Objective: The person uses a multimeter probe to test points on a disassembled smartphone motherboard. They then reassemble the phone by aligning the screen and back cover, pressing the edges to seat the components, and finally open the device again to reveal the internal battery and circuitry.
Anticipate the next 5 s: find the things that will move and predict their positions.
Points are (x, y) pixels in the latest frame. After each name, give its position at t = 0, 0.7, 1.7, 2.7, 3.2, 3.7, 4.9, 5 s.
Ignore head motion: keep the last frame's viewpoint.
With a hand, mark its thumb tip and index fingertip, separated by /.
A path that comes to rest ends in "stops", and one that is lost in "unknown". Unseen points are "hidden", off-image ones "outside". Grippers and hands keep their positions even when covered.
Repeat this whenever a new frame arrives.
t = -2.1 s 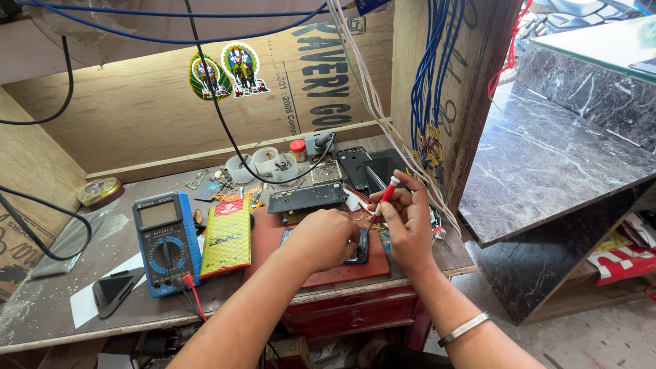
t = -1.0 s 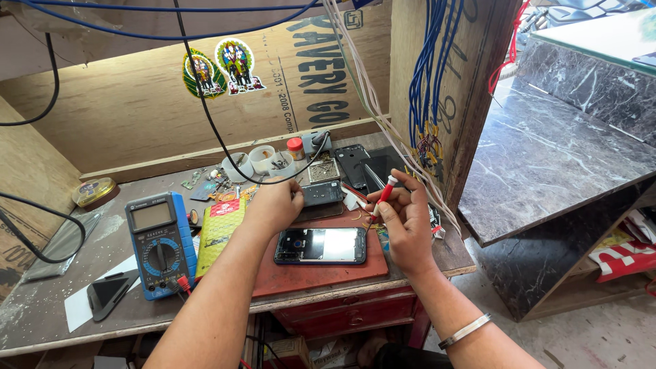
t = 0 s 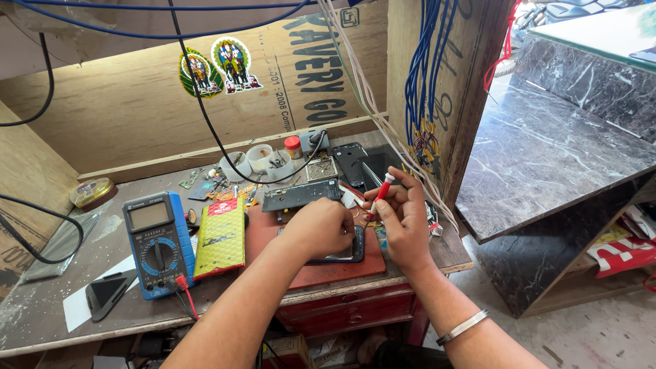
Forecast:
blue-edged smartphone: (323, 247) (323, 247) (323, 247) (323, 247) (323, 247) (320, 243) (306, 241) (306, 239)
red precision screwdriver: (381, 195) (383, 194) (384, 194) (385, 193) (384, 194) (387, 190) (370, 215) (364, 218)
left hand: (347, 237)/(348, 233) (332, 206)/(326, 206) (336, 216)/(335, 213) (359, 225)/(347, 221) (308, 178)/(302, 178) (297, 253)/(312, 205) (280, 263)/(261, 209) (279, 263)/(260, 208)
right hand: (376, 196)/(387, 161) (379, 197)/(390, 164) (380, 198)/(390, 164) (379, 195)/(391, 161) (381, 198)/(392, 166) (383, 197)/(398, 164) (355, 214)/(356, 206) (344, 223)/(345, 210)

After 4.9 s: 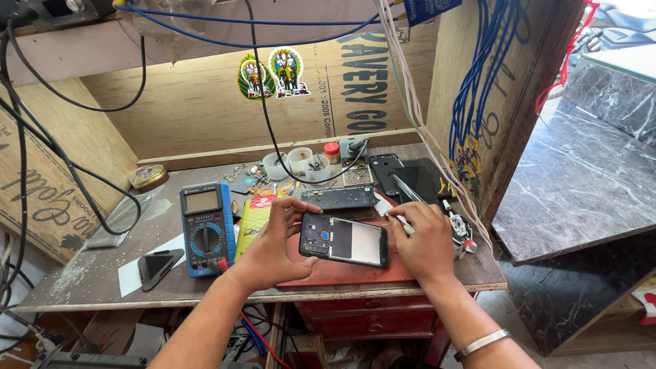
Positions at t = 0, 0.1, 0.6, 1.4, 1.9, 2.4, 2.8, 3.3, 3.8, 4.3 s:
blue-edged smartphone: (343, 241) (343, 239) (343, 238) (342, 231) (343, 235) (338, 230) (342, 232) (345, 234) (363, 208) (380, 204)
left hand: (315, 260)/(304, 207) (314, 260)/(303, 206) (319, 259)/(306, 207) (334, 240)/(322, 210) (334, 239)/(323, 212) (305, 242)/(292, 203) (304, 240)/(292, 204) (307, 237)/(295, 204) (319, 238)/(318, 229) (331, 261)/(326, 260)
right hand: (390, 222)/(391, 215) (379, 230)/(381, 217) (358, 267)/(356, 220) (356, 262)/(366, 216) (365, 245)/(369, 213) (372, 238)/(363, 231) (373, 237)/(365, 231) (369, 238)/(365, 239) (386, 219)/(389, 213) (398, 215)/(402, 208)

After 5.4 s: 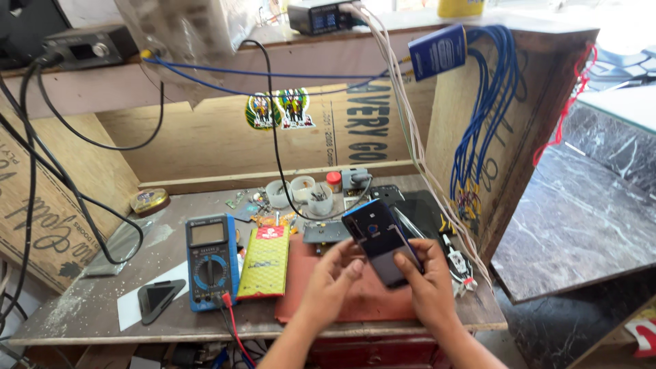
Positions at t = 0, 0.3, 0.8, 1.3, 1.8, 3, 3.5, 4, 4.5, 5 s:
blue-edged smartphone: (382, 243) (359, 252) (388, 267) (377, 265) (373, 258) (370, 261) (365, 264) (359, 270) (369, 263) (378, 257)
left hand: (359, 259)/(361, 238) (356, 259)/(356, 243) (349, 251)/(347, 235) (349, 238)/(352, 214) (343, 237)/(344, 211) (340, 238)/(344, 214) (335, 243)/(337, 220) (328, 247)/(317, 239) (333, 238)/(337, 230) (317, 229)/(317, 222)
right hand: (398, 257)/(403, 244) (370, 290)/(378, 254) (404, 266)/(386, 258) (388, 265)/(379, 247) (379, 259)/(373, 228) (378, 262)/(375, 231) (364, 272)/(374, 234) (357, 283)/(371, 239) (367, 269)/(381, 231) (375, 261)/(391, 230)

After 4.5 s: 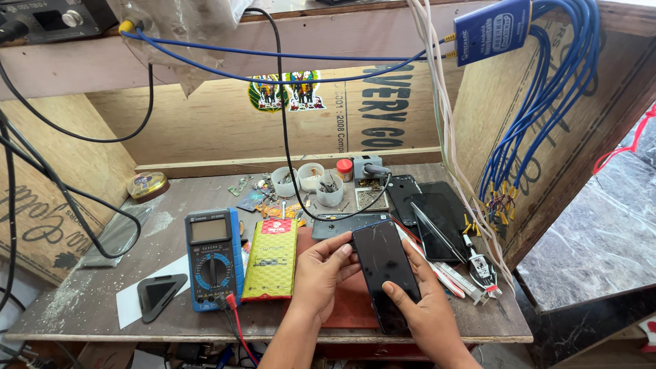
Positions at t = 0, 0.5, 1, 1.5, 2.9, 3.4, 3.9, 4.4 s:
blue-edged smartphone: (387, 276) (397, 271) (395, 272) (395, 278) (389, 285) (389, 286) (391, 290) (396, 291)
left hand: (347, 246)/(352, 236) (331, 235)/(330, 226) (333, 218)/(328, 216) (356, 254)/(353, 228) (356, 263)/(358, 237) (354, 259)/(356, 240) (346, 257)/(352, 246) (348, 256)/(355, 251)
right hand: (386, 285)/(401, 241) (396, 277)/(412, 240) (393, 279)/(410, 239) (402, 282)/(402, 243) (386, 286)/(396, 249) (386, 288)/(397, 249) (388, 293)/(397, 250) (395, 302)/(395, 251)

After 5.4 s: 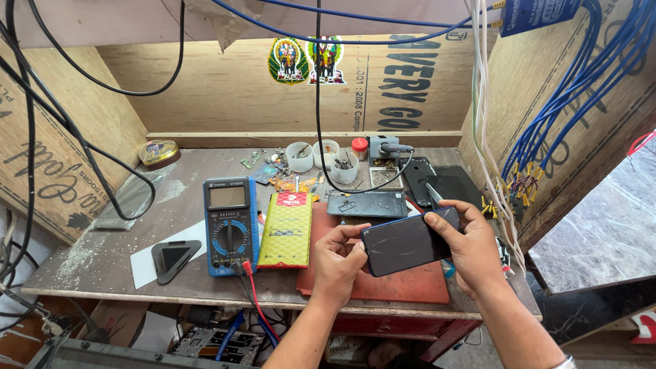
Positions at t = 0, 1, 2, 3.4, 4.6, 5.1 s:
blue-edged smartphone: (410, 242) (421, 230) (413, 223) (405, 239) (404, 261) (407, 257)
left hand: (366, 243)/(369, 228) (380, 251)/(375, 253) (385, 264)/(392, 239) (389, 235)/(381, 204) (361, 226)/(367, 216) (361, 223)/(368, 217)
right hand: (431, 218)/(438, 204) (420, 210)/(423, 177) (403, 229)/(410, 213) (396, 243)/(397, 227) (400, 278)/(402, 239) (405, 277)/(407, 237)

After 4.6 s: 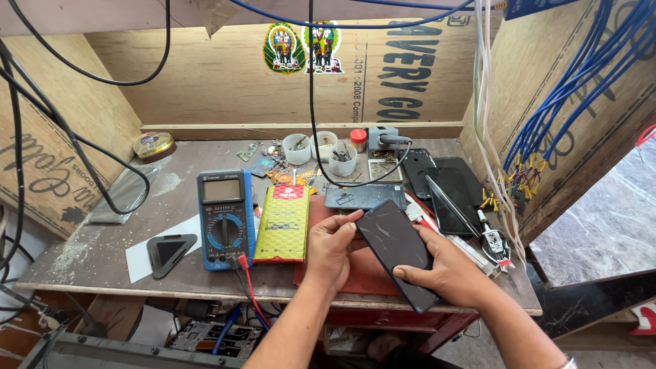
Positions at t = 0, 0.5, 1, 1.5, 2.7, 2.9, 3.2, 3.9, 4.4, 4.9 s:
blue-edged smartphone: (400, 255) (403, 251) (395, 259) (412, 259) (408, 252) (411, 240) (415, 237) (420, 247) (422, 239) (418, 225)
left hand: (356, 220)/(363, 210) (356, 217)/(364, 211) (353, 223)/(358, 215) (364, 226)/(366, 221) (358, 232)/(367, 227) (359, 234)/(367, 218) (367, 237)/(372, 211) (367, 238)/(370, 237) (379, 259)/(398, 228) (383, 258)/(391, 227)
right hand: (395, 273)/(398, 233) (400, 272)/(403, 231) (387, 271)/(397, 227) (405, 278)/(410, 229) (433, 221)/(438, 212) (438, 215)/(442, 207) (443, 212)/(447, 205) (439, 216)/(446, 206) (430, 188)/(431, 173) (411, 225)/(417, 218)

